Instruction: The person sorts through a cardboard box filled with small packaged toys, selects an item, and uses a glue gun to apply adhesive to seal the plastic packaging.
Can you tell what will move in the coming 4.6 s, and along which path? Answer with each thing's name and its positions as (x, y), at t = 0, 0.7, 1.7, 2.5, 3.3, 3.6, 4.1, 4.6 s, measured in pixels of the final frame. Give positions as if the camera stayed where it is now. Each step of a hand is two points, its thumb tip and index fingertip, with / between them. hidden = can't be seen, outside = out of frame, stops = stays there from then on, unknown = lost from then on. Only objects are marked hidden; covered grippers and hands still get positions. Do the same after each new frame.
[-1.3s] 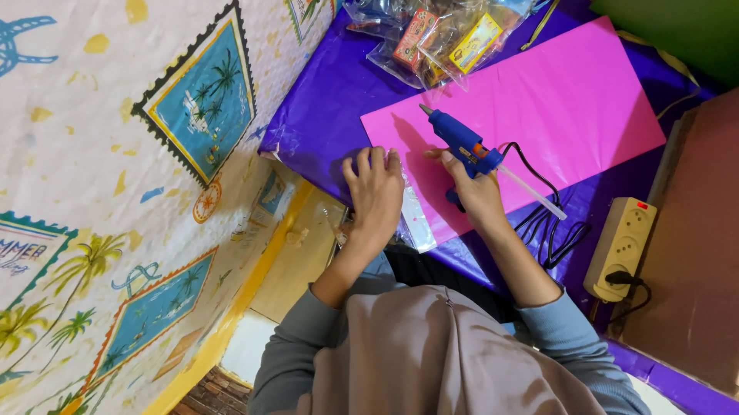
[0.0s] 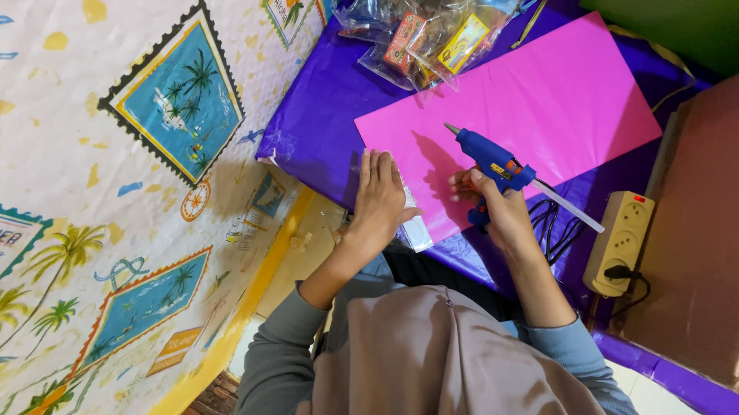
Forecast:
blue hot glue gun: (493, 160) (483, 189) (463, 199) (436, 186) (431, 188) (430, 189) (431, 192) (433, 194)
clear plastic toy packet with white header card: (401, 221) (399, 225) (389, 219) stops
left hand: (421, 211)/(393, 164) (415, 205)/(394, 165) (403, 177)/(394, 170) (401, 162)/(388, 171) stops
right hand: (473, 168)/(466, 178) (464, 201)/(461, 212) (460, 216)/(466, 225) (430, 203)/(437, 198) (427, 206)/(438, 201) (425, 209)/(438, 203) (427, 212)/(440, 207) (431, 213)/(444, 208)

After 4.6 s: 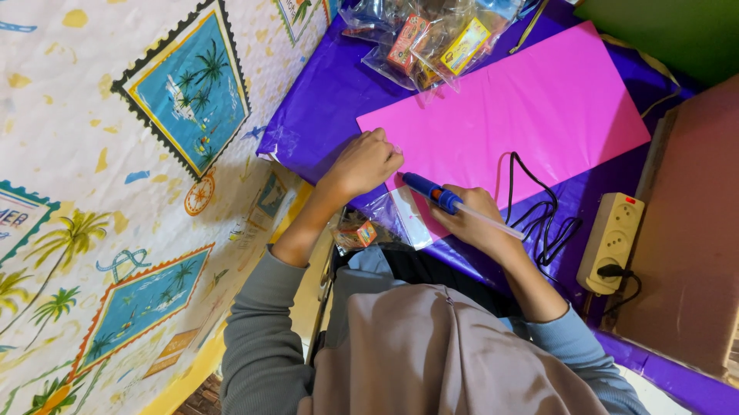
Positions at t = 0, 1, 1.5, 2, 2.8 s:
blue hot glue gun: (432, 193) (428, 168) (478, 172) (483, 179) (480, 184)
clear plastic toy packet with white header card: (383, 216) (383, 215) (387, 215) (395, 220) (398, 221)
left hand: (400, 156)/(386, 167) (400, 157)/(386, 168) (404, 168)/(392, 173) (400, 185)/(398, 164) (400, 202)/(398, 172)
right hand: (430, 211)/(443, 207) (430, 188)/(455, 193) (479, 198)/(492, 211) (486, 207)/(496, 223) (475, 204)/(480, 211)

